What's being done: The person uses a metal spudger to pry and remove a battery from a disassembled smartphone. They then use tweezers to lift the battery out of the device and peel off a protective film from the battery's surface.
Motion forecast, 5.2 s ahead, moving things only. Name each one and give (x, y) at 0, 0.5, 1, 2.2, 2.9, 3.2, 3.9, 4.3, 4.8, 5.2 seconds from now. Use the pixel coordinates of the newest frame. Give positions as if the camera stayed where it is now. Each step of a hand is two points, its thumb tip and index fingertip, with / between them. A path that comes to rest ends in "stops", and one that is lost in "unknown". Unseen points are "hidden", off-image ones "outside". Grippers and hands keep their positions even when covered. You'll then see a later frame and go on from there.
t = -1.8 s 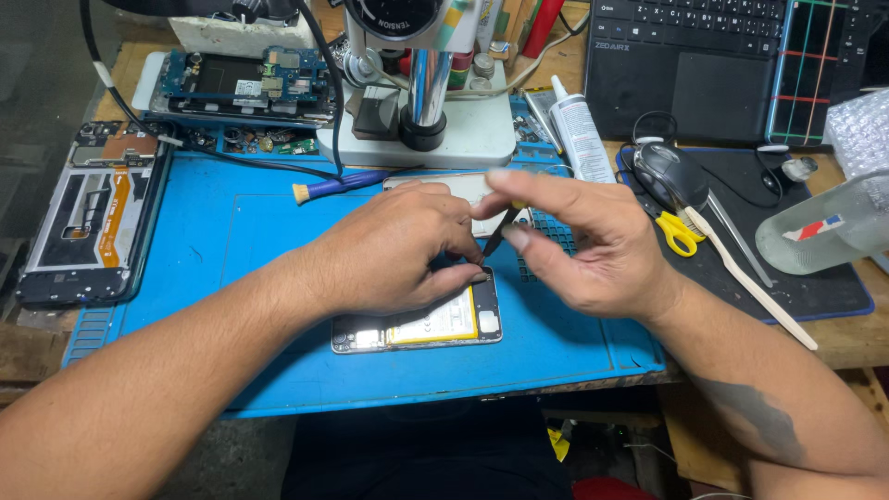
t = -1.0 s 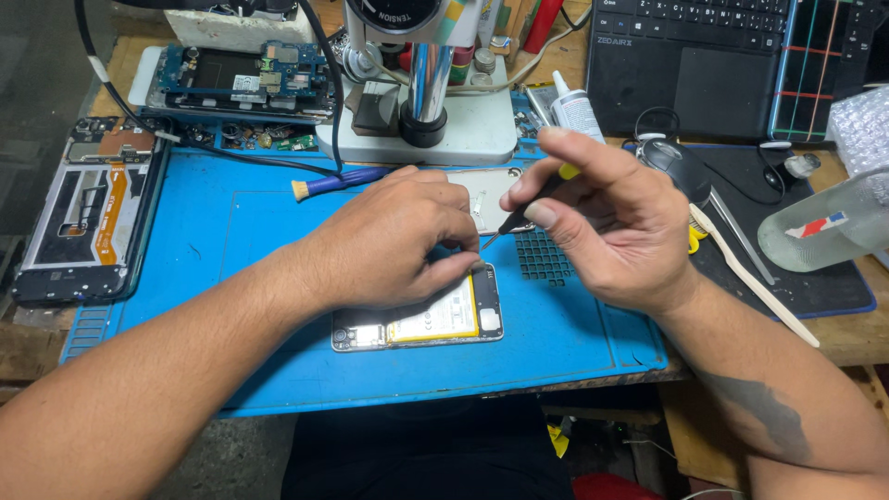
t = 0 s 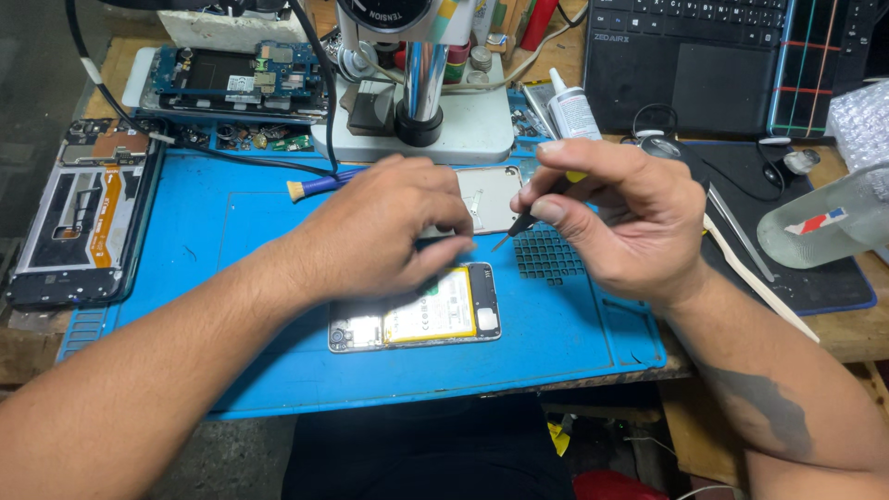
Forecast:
black and yellow precision screwdriver: (531, 215) (515, 234) (512, 240) (513, 239) (528, 226) (516, 227) (518, 229) (522, 224) (523, 234) (516, 238)
left hand: (469, 253)/(461, 239) (462, 237)/(466, 226) (474, 280)/(461, 245) (473, 356)/(452, 275) (487, 289)/(479, 266) (483, 285)/(474, 269) (483, 283)/(470, 270) (491, 286)/(476, 272) (472, 256)/(469, 250) (472, 256)/(467, 249)
right hand: (541, 208)/(541, 157) (522, 226)/(510, 190) (514, 243)/(514, 210) (512, 264)/(506, 219) (510, 245)/(501, 186) (504, 255)/(490, 202) (514, 255)/(503, 202) (522, 230)/(512, 167) (528, 224)/(516, 179) (519, 230)/(506, 189)

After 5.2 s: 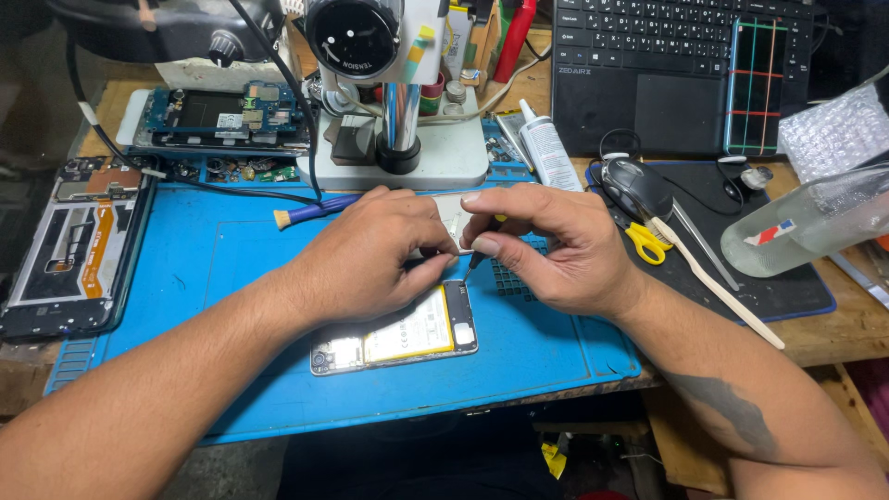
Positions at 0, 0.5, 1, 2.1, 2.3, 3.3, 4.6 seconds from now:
black and yellow precision screwdriver: (482, 250) (481, 249) (492, 234) (458, 295) (451, 301) (461, 291) (479, 273)
left hand: (446, 269)/(441, 263) (441, 266)/(430, 254) (447, 276)/(435, 265) (429, 243)/(436, 228) (430, 246)/(435, 231) (446, 333)/(446, 322) (426, 259)/(443, 239)
right hand: (485, 243)/(469, 205) (489, 238)/(475, 199) (507, 230)/(505, 183) (465, 317)/(456, 279) (472, 302)/(449, 285) (486, 286)/(459, 259) (489, 270)/(473, 241)

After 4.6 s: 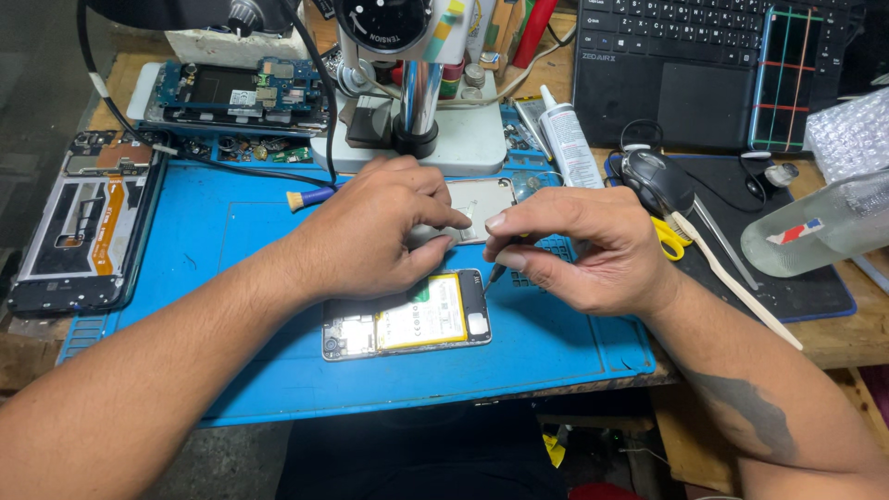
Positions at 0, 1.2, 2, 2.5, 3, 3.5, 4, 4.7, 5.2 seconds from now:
black and yellow precision screwdriver: (501, 264) (502, 268) (497, 272) (505, 264) (500, 260) (494, 268) (497, 258) (519, 257) (507, 265)
left hand: (444, 247)/(460, 228) (453, 279)/(472, 260) (478, 316)/(473, 297) (479, 312)/(478, 297) (481, 312)/(474, 297) (480, 308)/(475, 294) (477, 308)/(466, 295) (450, 235)/(450, 228) (447, 231)/(457, 221)
right hand: (511, 261)/(497, 231) (524, 296)/(503, 248) (514, 259)/(489, 231) (509, 290)/(489, 245) (513, 266)/(491, 227) (513, 272)/(487, 239) (500, 274)/(482, 232) (517, 261)/(511, 218) (502, 280)/(490, 243)

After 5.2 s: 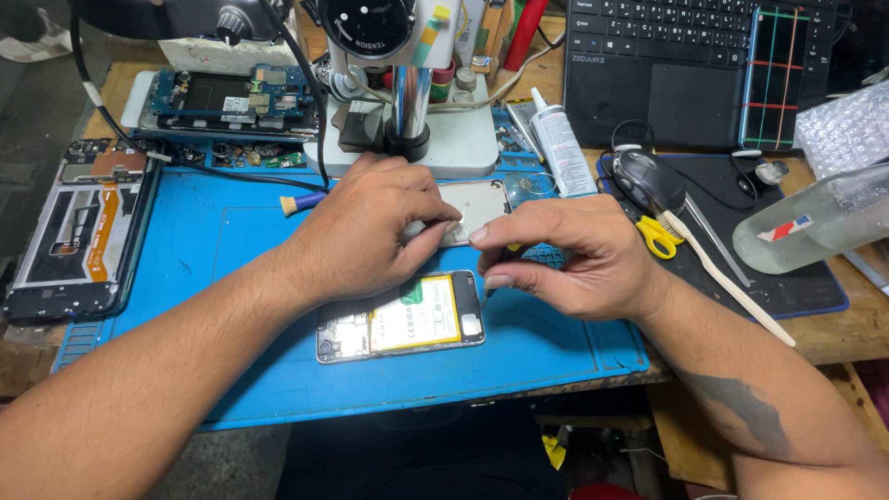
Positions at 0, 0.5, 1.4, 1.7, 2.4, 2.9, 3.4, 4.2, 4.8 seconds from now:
black and yellow precision screwdriver: (500, 267) (496, 284) (497, 273) (492, 288) (496, 281) (488, 289) (490, 275) (479, 302) (476, 305)
left hand: (442, 234)/(451, 224) (448, 237)/(444, 234) (460, 244)/(416, 261) (462, 239)/(430, 256) (470, 337)/(468, 307) (469, 327)/(467, 314) (475, 326)/(462, 310) (427, 230)/(437, 215) (423, 233)/(450, 211)
right hand: (495, 282)/(482, 244) (494, 307)/(486, 264) (499, 280)/(474, 239) (496, 310)/(474, 268) (515, 290)/(485, 249) (487, 303)/(470, 263) (499, 278)/(475, 240) (485, 307)/(473, 270) (486, 316)/(476, 280)

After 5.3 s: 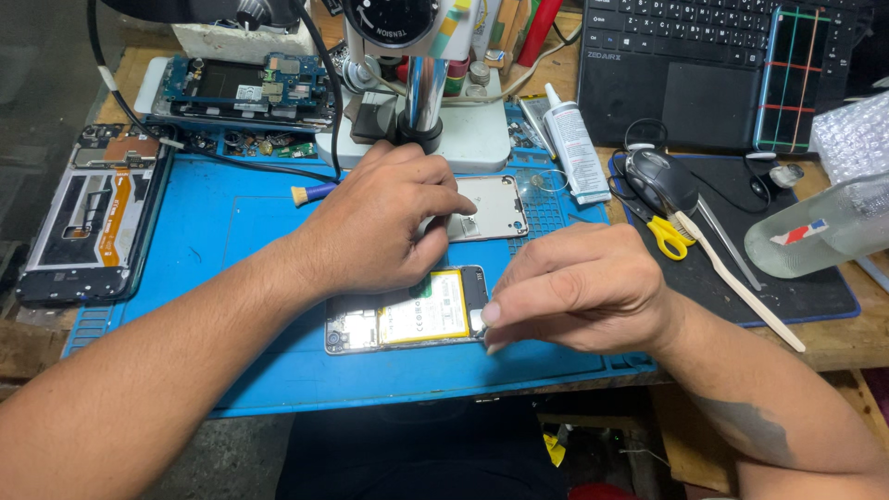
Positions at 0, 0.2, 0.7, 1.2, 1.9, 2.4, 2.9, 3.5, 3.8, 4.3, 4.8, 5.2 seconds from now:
black and yellow precision screwdriver: (489, 325) (486, 323) (491, 320) (495, 317) (494, 316) (526, 284) (536, 270) (545, 276) (519, 298) (509, 298) (507, 299) (501, 321)
left hand: (436, 231)/(464, 213) (445, 247)/(471, 233) (447, 289)/(459, 280) (463, 361)/(458, 328) (472, 353)/(469, 337) (476, 352)/(474, 342) (471, 346)/(465, 331) (456, 242)/(448, 229) (417, 220)/(427, 204) (424, 223)/(441, 206) (424, 226)/(443, 209) (466, 270)/(461, 250)
right hand: (495, 344)/(488, 313) (513, 331)/(489, 310) (529, 334)/(500, 318) (509, 333)/(489, 298) (527, 330)/(506, 294) (559, 272)/(545, 247) (566, 253)/(556, 221) (567, 262)/(563, 227) (530, 298)/(525, 263) (520, 308)/(514, 274) (517, 312)/(512, 273) (520, 330)/(512, 314)

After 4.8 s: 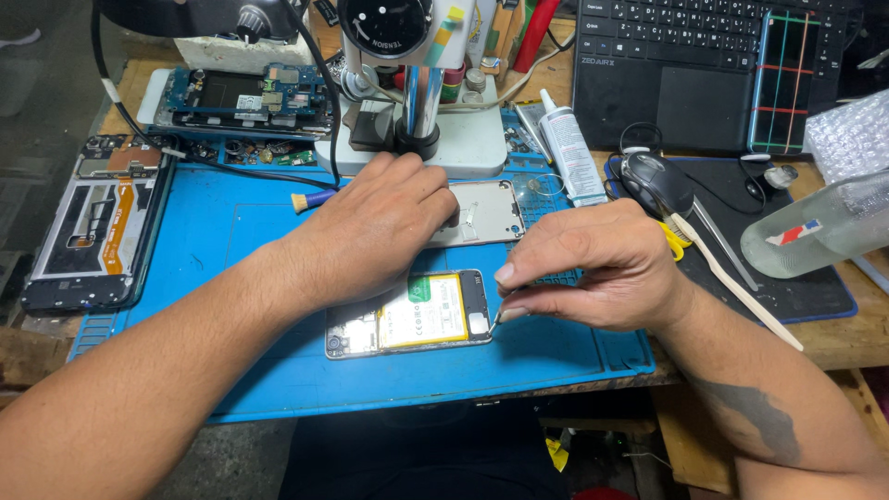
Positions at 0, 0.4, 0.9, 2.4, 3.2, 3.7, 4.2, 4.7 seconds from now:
black and yellow precision screwdriver: (504, 304) (498, 326) hidden hidden hidden hidden (502, 294) (531, 263)
left hand: (422, 233)/(441, 216) (464, 275)/(459, 256) (455, 380)/(458, 306) (453, 352)/(475, 299) (466, 350)/(470, 291) (482, 345)/(480, 321) (482, 340)/(476, 323) (484, 336)/(467, 322)
right hand: (514, 317)/(508, 278) (517, 334)/(509, 319) (539, 357)/(523, 344) (516, 328)/(490, 321) (513, 344)/(494, 298) (537, 319)/(516, 294) (536, 300)/(515, 276) (568, 241)/(556, 225)

